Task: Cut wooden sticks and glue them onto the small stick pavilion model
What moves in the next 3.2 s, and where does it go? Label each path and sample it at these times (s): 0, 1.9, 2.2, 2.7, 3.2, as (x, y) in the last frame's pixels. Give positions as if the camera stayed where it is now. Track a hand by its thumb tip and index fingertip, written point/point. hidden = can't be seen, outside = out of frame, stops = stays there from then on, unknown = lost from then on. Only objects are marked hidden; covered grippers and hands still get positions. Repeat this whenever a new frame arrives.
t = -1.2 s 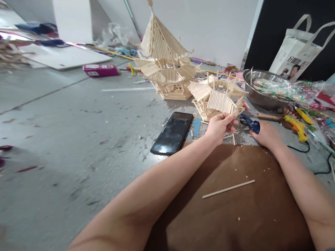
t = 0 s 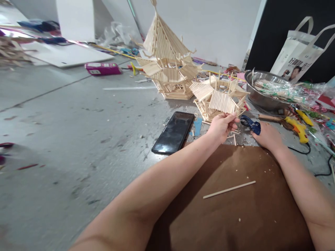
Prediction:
blue cutting pliers: (251, 125) (255, 133) stops
yellow hot glue gun: (297, 128) hidden (287, 107) (267, 111) (263, 108)
short wooden stick: (237, 116) (241, 121) (240, 119) (242, 122) (243, 122)
left hand: (235, 114)/(234, 117) (243, 125)/(241, 129) (241, 124)/(240, 128) (241, 127)/(240, 132) (243, 127)/(242, 132)

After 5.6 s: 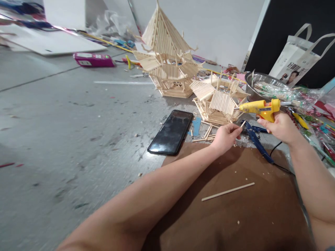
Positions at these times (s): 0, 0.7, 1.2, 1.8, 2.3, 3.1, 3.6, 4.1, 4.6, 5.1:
yellow hot glue gun: (263, 109) (277, 115) (276, 116) (276, 116) (274, 117) (274, 115) (274, 114) (268, 115) (262, 116) (261, 116)
short wooden stick: (243, 125) (242, 122) (241, 120) (241, 120) (240, 119) (240, 118) stops
left hand: (242, 129)/(241, 134) (242, 126)/(242, 130) (241, 124)/(242, 128) (241, 125)/(241, 129) (241, 122)/(241, 127) (241, 122)/(241, 127) (236, 116)/(237, 120) (235, 114)/(238, 119) (235, 113)/(236, 119) (237, 115)/(235, 120)
right hand: (258, 121)/(256, 114) (271, 124)/(271, 125) (272, 125)/(272, 127) (270, 126)/(271, 127) (269, 127)/(269, 127) (269, 124)/(270, 126) (267, 123)/(267, 125) (261, 123)/(262, 128) (256, 125)/(258, 124) (256, 125)/(258, 122)

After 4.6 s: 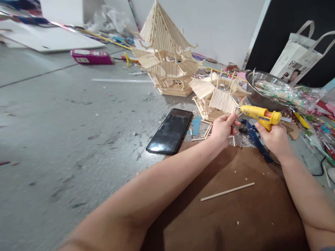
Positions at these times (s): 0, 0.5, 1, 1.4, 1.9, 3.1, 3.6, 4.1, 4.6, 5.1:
yellow hot glue gun: (263, 116) (264, 115) (264, 115) (266, 115) hidden (305, 119) (303, 119) (298, 125) (294, 126) (295, 128)
left hand: (236, 113)/(236, 118) (237, 114)/(235, 119) (237, 113)/(235, 118) (237, 113)/(236, 118) (236, 114)/(236, 116) (229, 131)/(230, 133) (232, 138)/(229, 139) (232, 138)/(229, 139) (236, 142)/(234, 143) (235, 141)/(232, 143)
right hand: (257, 124)/(259, 124) (256, 125)/(258, 122) (257, 125)/(259, 121) (258, 124)/(259, 124) (258, 124)/(260, 128) (277, 118)/(274, 117) (286, 114)/(282, 118) (292, 122)/(292, 125) (293, 128)/(301, 128) (276, 129)/(276, 129)

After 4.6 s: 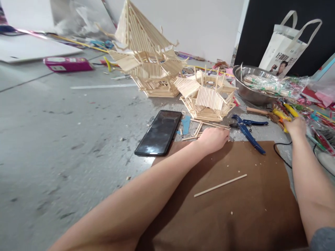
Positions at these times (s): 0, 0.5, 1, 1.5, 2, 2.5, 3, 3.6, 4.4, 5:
long wooden stick: (220, 185) (220, 185) (241, 175) (227, 126) (225, 132) (220, 130) stops
left hand: (228, 138)/(225, 139) (226, 137)/(224, 139) (227, 178)/(229, 181) (231, 119)/(232, 119) (227, 118)/(227, 123) (225, 115)/(224, 123) (224, 113)/(224, 121) stops
right hand: (284, 119)/(292, 118) (267, 121)/(267, 122) (246, 137)/(252, 136) (239, 120)/(237, 125) (223, 111)/(223, 115) (222, 108)/(224, 117) (222, 110)/(223, 116) (222, 111)/(222, 116) (223, 110)/(224, 115) (235, 109)/(235, 112)

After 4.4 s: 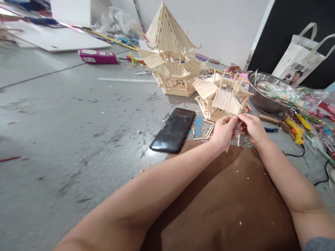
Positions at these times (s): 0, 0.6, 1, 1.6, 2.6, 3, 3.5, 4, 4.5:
blue cutting pliers: (269, 130) (269, 130) (258, 133) (294, 118) (288, 125) (262, 130) (253, 135) stops
long wooden stick: (232, 134) (232, 135) (239, 135) (240, 129) (234, 129) (240, 125) (240, 132) stops
left hand: (238, 116)/(238, 124) (237, 116)/(236, 124) (245, 124)/(243, 134) (248, 120)/(245, 129) (241, 126)/(238, 136) (243, 125)/(238, 134) (246, 131)/(243, 137) stops
right hand: (238, 115)/(238, 120) (249, 114)/(248, 118) (254, 139)/(259, 138) (284, 128)/(286, 125) (272, 138)/(267, 125) (260, 142)/(258, 129) (255, 148)/(252, 135) (254, 149)/(251, 139) (254, 149)/(255, 145)

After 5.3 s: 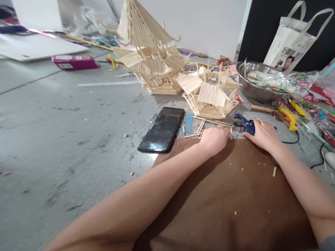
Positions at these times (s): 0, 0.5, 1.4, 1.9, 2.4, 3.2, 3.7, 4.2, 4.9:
blue cutting pliers: (246, 125) (263, 121) stops
small cut stick piece: (274, 172) (274, 172) hidden hidden (229, 113) (225, 105) (225, 105) (228, 108) (240, 124)
left hand: (229, 134)/(227, 138) (250, 160)/(250, 155) (289, 177)/(275, 167) (267, 151)/(263, 152) (230, 111)/(230, 122) (227, 108)/(226, 115) (228, 109)/(226, 114) (230, 110)/(227, 119) (240, 127)/(237, 135)
right hand: (244, 133)/(252, 123) (264, 136)/(265, 137) (256, 132)/(255, 131) (255, 127)/(254, 127) (229, 112)/(231, 115) (226, 104)/(228, 110) (225, 104)/(229, 110) (228, 110)/(230, 114) (247, 128)/(252, 125)

